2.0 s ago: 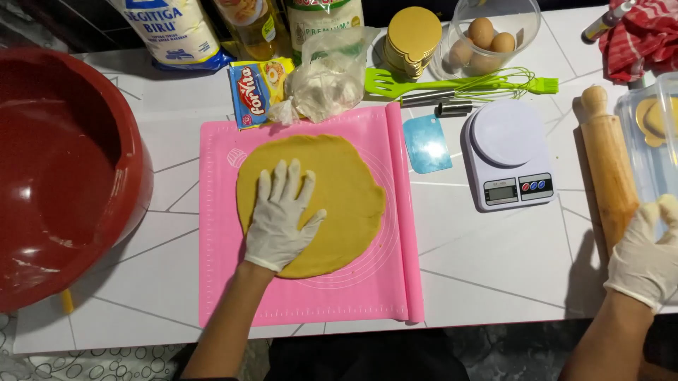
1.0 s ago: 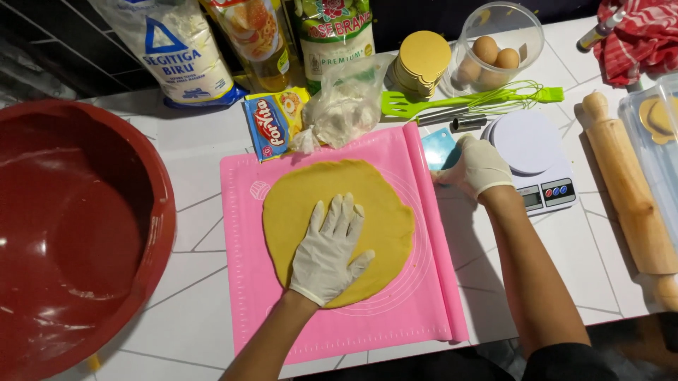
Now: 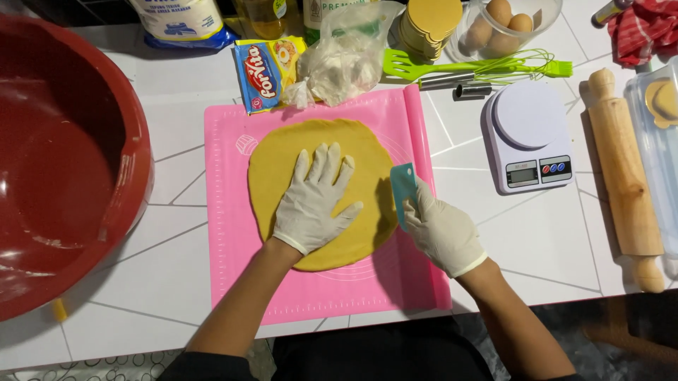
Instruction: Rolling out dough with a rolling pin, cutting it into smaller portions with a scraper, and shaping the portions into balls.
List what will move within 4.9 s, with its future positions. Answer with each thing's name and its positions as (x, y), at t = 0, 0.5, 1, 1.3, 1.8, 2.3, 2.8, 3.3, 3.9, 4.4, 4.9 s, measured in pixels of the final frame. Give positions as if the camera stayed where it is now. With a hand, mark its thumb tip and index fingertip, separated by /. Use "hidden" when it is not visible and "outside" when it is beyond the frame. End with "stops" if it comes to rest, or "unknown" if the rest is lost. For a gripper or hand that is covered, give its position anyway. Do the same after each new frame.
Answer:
blue plastic dough scraper: (404, 194) (398, 202) (391, 206) (391, 205) (386, 202) (383, 197) (393, 222) (382, 193) (389, 225) (375, 172) (382, 186)
right hand: (404, 202)/(408, 185) (407, 228)/(409, 185) (396, 237)/(400, 197) (396, 234)/(394, 197) (385, 225)/(387, 186) (381, 212)/(386, 184) (396, 236)/(399, 209) (379, 211)/(391, 186) (389, 253)/(385, 217) (382, 195)/(385, 176) (381, 206)/(388, 192)

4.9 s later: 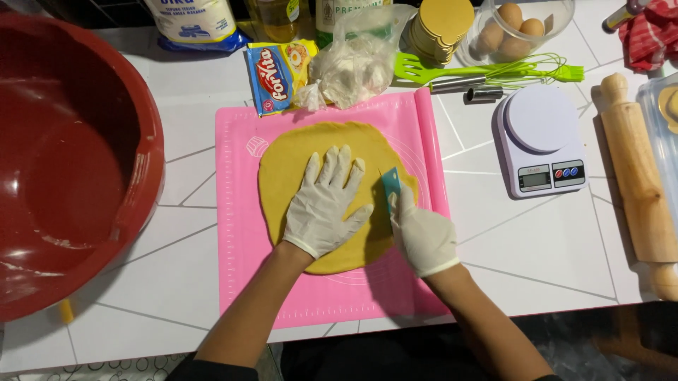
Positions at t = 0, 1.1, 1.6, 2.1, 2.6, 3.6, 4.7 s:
blue plastic dough scraper: (392, 189) (386, 155) (385, 156) (388, 156) (367, 161) (370, 163) (403, 211)
left hand: (372, 209)/(360, 163) (308, 196)/(299, 159) (313, 201)/(295, 156) stops
right hand: (392, 209)/(398, 195) (400, 154)/(408, 154) (409, 159)/(399, 161) (404, 155)/(407, 161) (392, 159)/(390, 159) (384, 165)/(397, 159) (410, 232)/(417, 207)

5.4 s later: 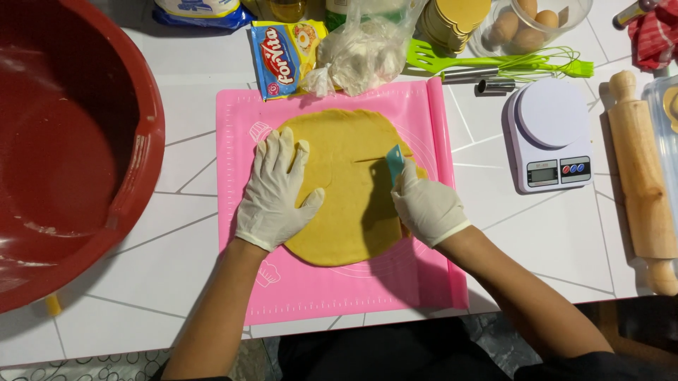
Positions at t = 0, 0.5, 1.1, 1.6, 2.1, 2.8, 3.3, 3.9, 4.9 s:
blue plastic dough scraper: (396, 166) (403, 204) (404, 204) (399, 183) (411, 226) (408, 212) (401, 175) (399, 176) (402, 187)
right hand: (395, 195)/(405, 176) (405, 227)/(411, 211) (409, 228)/(413, 198) (401, 203)/(410, 170) (415, 254)/(422, 219) (411, 232)/(417, 214) (406, 188)/(411, 172) (399, 191)/(410, 172) (403, 203)/(414, 187)

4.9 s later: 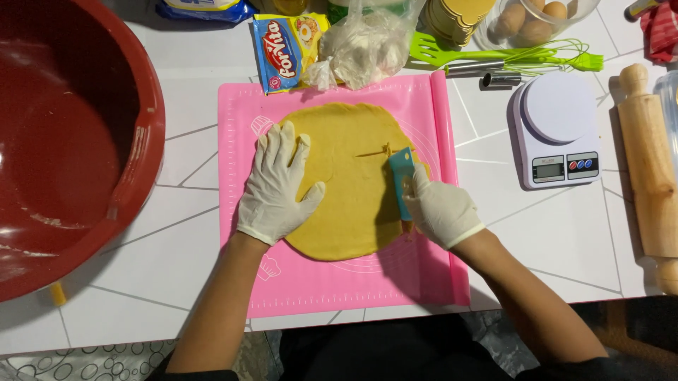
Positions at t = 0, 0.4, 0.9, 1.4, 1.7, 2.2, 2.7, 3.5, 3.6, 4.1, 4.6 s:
blue plastic dough scraper: (402, 181) (411, 201) (459, 114) (471, 125) stops
small cut piece of yellow dough: (413, 185) (413, 185) (413, 185) (413, 185) (411, 190) (411, 190) (416, 191) (391, 171) (394, 169) (387, 173) (378, 160)
left hand: (321, 189)/(305, 139) (321, 189)/(305, 139) (321, 188)/(305, 141) (320, 187)/(306, 139) (320, 186)/(306, 139) (319, 186)/(306, 139) (349, 189)/(348, 157) (370, 152)/(368, 156) (367, 154)/(368, 156) (403, 166)/(392, 154) (359, 158)/(355, 148)
right hand: (404, 198)/(416, 182) (415, 209)/(423, 205) (460, 116)/(463, 120) (493, 112)/(508, 114) (406, 186)/(426, 164) (408, 168)/(418, 159) (415, 181)/(413, 169) (394, 149)/(387, 144) (397, 147)/(391, 143) (386, 155)/(389, 148) (371, 166)/(370, 156)

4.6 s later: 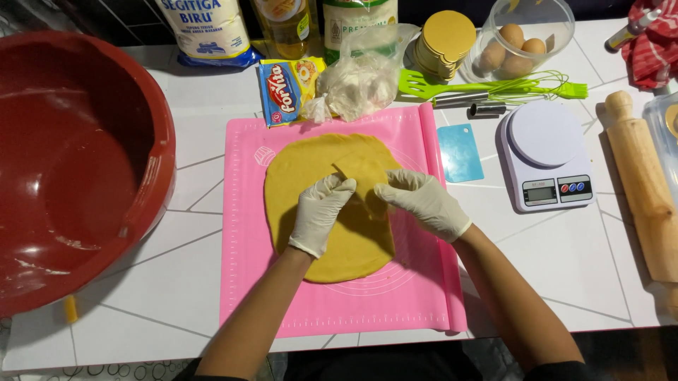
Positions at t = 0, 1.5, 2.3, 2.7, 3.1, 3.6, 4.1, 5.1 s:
small cut piece of yellow dough: (367, 185) (347, 176) (359, 184) (370, 200) (371, 190) (376, 192) (506, 130) (549, 127)
left hand: (352, 184)/(349, 175) (326, 176)/(339, 156) (341, 186)/(356, 166) (357, 208)/(366, 181) (362, 204)/(364, 165) (359, 194)/(357, 174) (348, 190)/(353, 178) (345, 189)/(355, 177)
right hand: (358, 190)/(359, 182) (575, 200)/(568, 183) (563, 176)/(557, 191) (414, 203)/(404, 181) (383, 195)/(384, 188) (386, 194)/(379, 190) (526, 129)/(524, 129) (641, 72)/(634, 90)

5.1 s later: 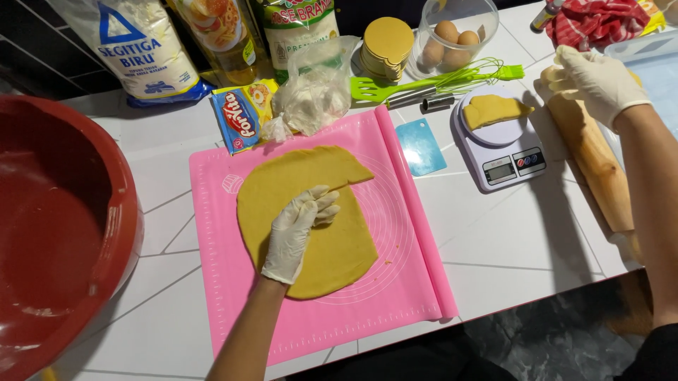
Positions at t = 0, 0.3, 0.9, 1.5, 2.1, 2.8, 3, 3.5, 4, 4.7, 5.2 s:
blue plastic dough scraper: (421, 147) (421, 147) (421, 147) (421, 147) (421, 147) (413, 137) (411, 138) (395, 174) (391, 183) (375, 155) (393, 138)
small cut piece of yellow dough: (494, 110) (494, 110) (489, 109) (490, 108) (371, 201) (366, 198) stops
left hand: (314, 203)/(323, 190) (302, 202)/(322, 189) (298, 200)/(323, 189) (296, 200)/(321, 187) (349, 213)/(343, 185) (365, 212)/(352, 183) (365, 213)/(353, 184) (357, 206)/(350, 182) (359, 206)/(352, 184) (360, 206)/(352, 185) (354, 204)/(355, 196)
right hand: (559, 49)/(558, 65) (557, 58)/(543, 78) (511, 100)/(520, 117) (508, 105)/(505, 103) (378, 186)/(373, 183) (399, 161)/(432, 156) (401, 166)/(429, 142) (416, 179)/(411, 168) (400, 200)/(405, 193) (378, 172)/(390, 168) (401, 133)/(402, 140)

